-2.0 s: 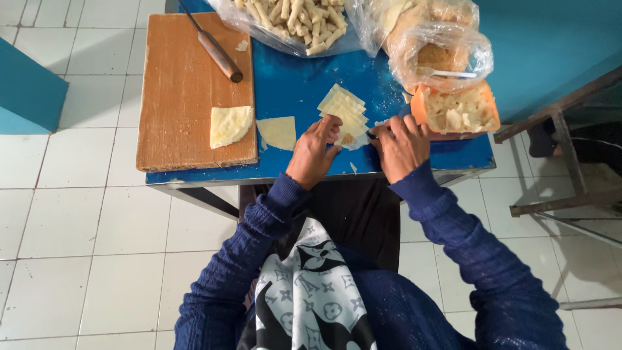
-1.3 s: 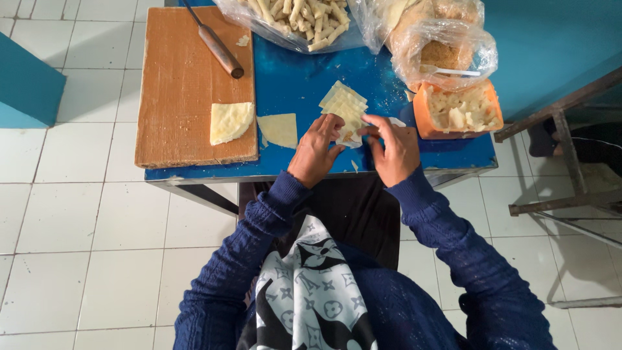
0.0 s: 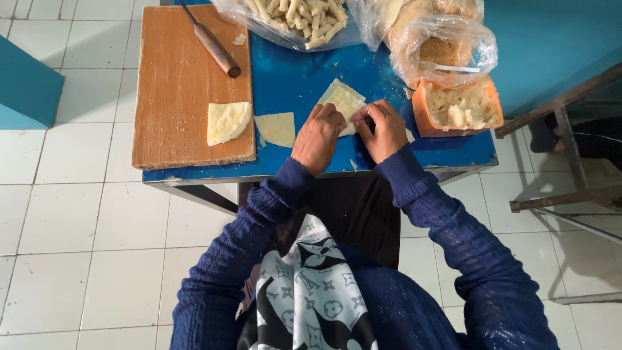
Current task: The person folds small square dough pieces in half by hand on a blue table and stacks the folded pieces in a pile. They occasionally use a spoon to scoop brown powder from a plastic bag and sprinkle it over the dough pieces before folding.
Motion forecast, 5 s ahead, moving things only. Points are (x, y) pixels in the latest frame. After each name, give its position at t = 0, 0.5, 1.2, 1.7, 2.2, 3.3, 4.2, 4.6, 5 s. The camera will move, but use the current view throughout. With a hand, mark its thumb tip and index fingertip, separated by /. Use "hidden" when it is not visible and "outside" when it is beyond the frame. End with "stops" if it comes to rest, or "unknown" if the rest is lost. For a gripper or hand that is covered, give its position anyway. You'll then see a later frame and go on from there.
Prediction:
thin pale dough wrapper: (348, 122) (347, 123) (345, 127) (346, 128) (346, 127) (349, 121) (356, 102) hidden hidden
left hand: (340, 127)/(342, 126) (337, 124)/(340, 121) (337, 130)/(340, 125) (341, 130)/(340, 124) (336, 127)/(338, 121) (341, 123)/(339, 113) (352, 148)/(352, 125) (354, 149)/(358, 129) (339, 139)/(339, 124)
right hand: (356, 121)/(358, 119) (357, 123)/(353, 122) (349, 131)/(352, 125) (351, 127)/(352, 123) (348, 128)/(353, 123) (363, 126)/(351, 114) (345, 99)/(340, 59) outside (477, 67)/(465, 62)

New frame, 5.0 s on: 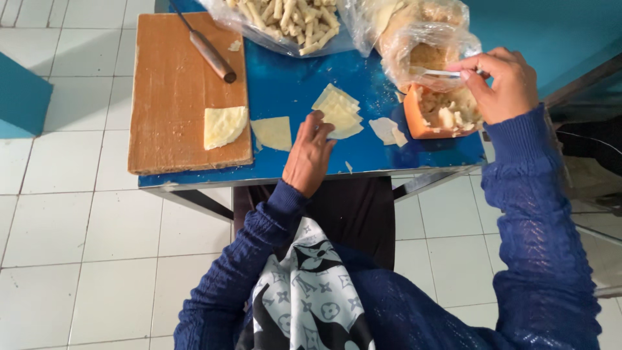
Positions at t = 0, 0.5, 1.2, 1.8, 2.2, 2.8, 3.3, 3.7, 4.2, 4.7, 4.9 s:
white plastic spoon: (442, 73) (431, 73) (431, 73) (447, 66) (395, 96) (360, 123) (359, 125) (466, 61) (440, 71) stops
small translucent dough scrap: (385, 129) (385, 129) (385, 129) (390, 135) (340, 143) stops
left hand: (333, 143)/(333, 128) (332, 137)/(328, 124) (340, 137)/(334, 126) (375, 130)/(375, 125) (335, 132)/(331, 111) (320, 133)/(309, 124) (321, 135)/(308, 123) (319, 133)/(311, 125) (318, 137)/(313, 126) (317, 133)/(315, 120) (320, 130)/(317, 118)
right hand: (465, 72)/(453, 67) (448, 66)/(452, 68) (446, 65)/(444, 63) (472, 72)/(468, 67) (426, 103)/(420, 100) (382, 123)/(382, 124) (392, 125)/(385, 120) (493, 57)/(497, 54) (359, 126)/(363, 123) stops

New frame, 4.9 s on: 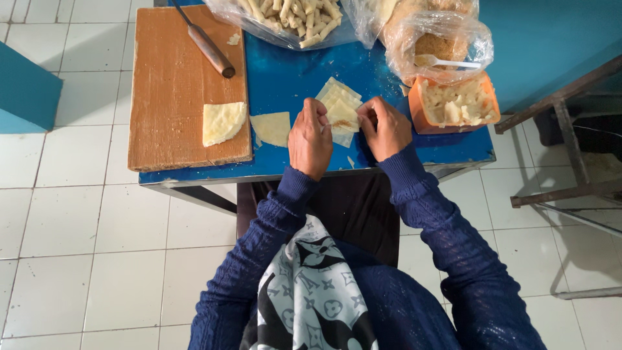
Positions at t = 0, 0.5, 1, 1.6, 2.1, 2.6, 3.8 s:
left hand: (323, 124)/(320, 112) (343, 141)/(332, 112) (339, 132)/(339, 121) (336, 114)/(337, 110) (337, 123)/(335, 115) (341, 114)/(336, 108) (331, 131)/(333, 111)
right hand: (360, 116)/(365, 113) (360, 134)/(356, 119) (352, 115)/(354, 114) (349, 114)/(350, 109) (348, 118)/(349, 113) (341, 116)/(347, 110) (353, 113)/(341, 103)

